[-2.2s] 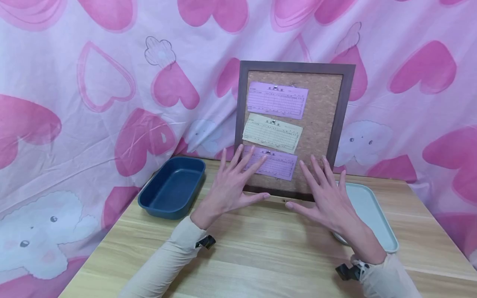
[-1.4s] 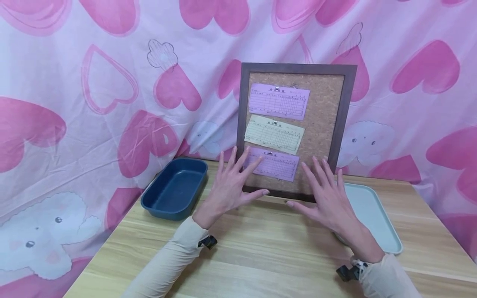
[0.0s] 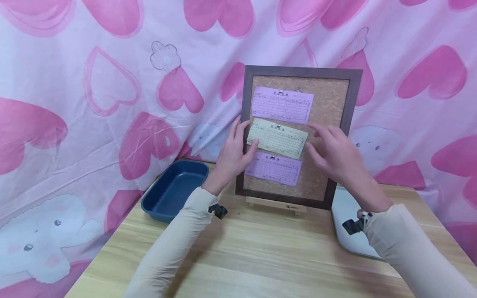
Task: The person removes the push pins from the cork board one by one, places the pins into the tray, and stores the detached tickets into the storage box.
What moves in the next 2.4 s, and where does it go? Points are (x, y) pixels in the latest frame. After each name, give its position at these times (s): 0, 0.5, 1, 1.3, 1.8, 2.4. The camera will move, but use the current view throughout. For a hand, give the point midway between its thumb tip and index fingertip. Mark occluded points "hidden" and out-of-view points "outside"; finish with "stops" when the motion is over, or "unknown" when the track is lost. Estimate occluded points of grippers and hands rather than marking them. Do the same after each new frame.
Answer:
left hand: (254, 130) (256, 109) (256, 95) (257, 98) (259, 104) (259, 105)
right hand: (311, 135) (296, 122) (288, 107) (285, 100) (282, 93) (284, 93)

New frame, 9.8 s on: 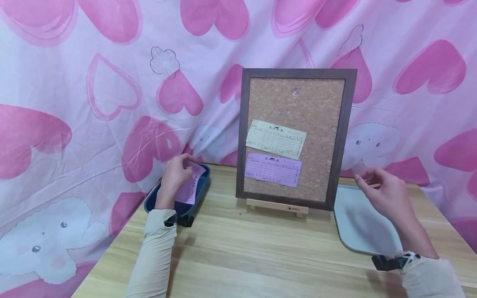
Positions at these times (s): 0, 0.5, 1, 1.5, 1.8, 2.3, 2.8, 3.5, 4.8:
purple paper ticket: (189, 185) (188, 190) (188, 192) (187, 195) (186, 196) stops
small push pin: (356, 175) (354, 184) (349, 191) (348, 194) (348, 197) (349, 205) (348, 206) (348, 206) hidden
left hand: (191, 165) (192, 172) (193, 174) (192, 179) (193, 182) (192, 181) (192, 181) (193, 177) (216, 148)
right hand: (361, 178) (359, 188) (354, 195) (353, 197) (353, 201) (354, 208) (354, 209) (354, 205) (342, 175)

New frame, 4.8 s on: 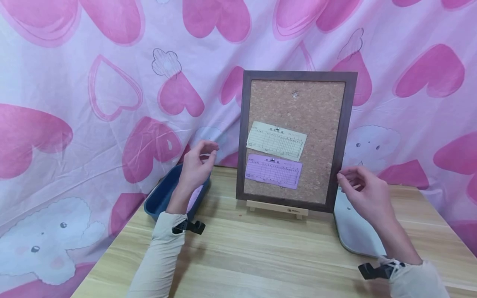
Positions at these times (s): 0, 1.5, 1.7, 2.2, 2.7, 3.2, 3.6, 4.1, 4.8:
left hand: (217, 150) (252, 132) (252, 136) (250, 138) stops
right hand: (342, 177) (286, 138) (283, 135) (279, 132) stops

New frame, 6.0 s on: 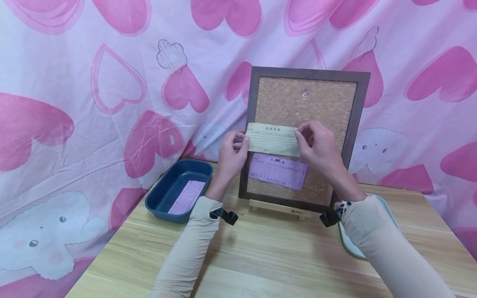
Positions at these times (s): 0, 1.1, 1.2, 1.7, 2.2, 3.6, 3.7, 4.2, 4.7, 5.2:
pale green paper ticket: (274, 140) (252, 140) (247, 140) (239, 143) (225, 164) (215, 176) (212, 179) (207, 179) (197, 188) (182, 192)
small push pin: (297, 130) (351, 154) (357, 156) (369, 170) (363, 173) (357, 182) (356, 182) (352, 191) (352, 199) (352, 203)
left hand: (248, 139) (225, 140) (222, 140) (212, 141) (208, 142) (209, 153) (209, 155) (206, 155) (197, 162) (184, 170)
right hand: (300, 134) (356, 157) (361, 160) (373, 176) (369, 177) (361, 186) (360, 187) (357, 195) (356, 202) (356, 207)

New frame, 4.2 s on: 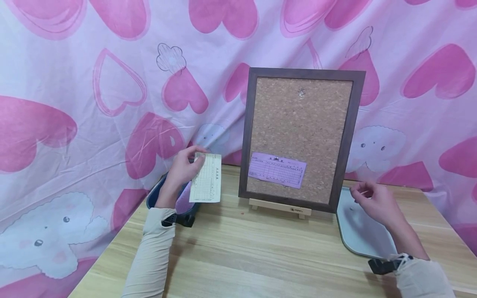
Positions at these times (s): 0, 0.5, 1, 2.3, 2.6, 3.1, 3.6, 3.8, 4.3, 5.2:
pale green paper ticket: (206, 178) (197, 187) (182, 191) (187, 194) stops
small push pin: (350, 189) (351, 197) (351, 200) (356, 207) (357, 206) (358, 207) (358, 206) (358, 206) (358, 206) hidden
left hand: (206, 155) (197, 162) (185, 170) (188, 177) (188, 178) (187, 178) (190, 172) (195, 166) (215, 155) (240, 162)
right hand: (355, 193) (354, 200) (355, 205) (362, 209) (365, 207) (366, 209) (371, 200) (370, 193) (364, 179) (342, 176)

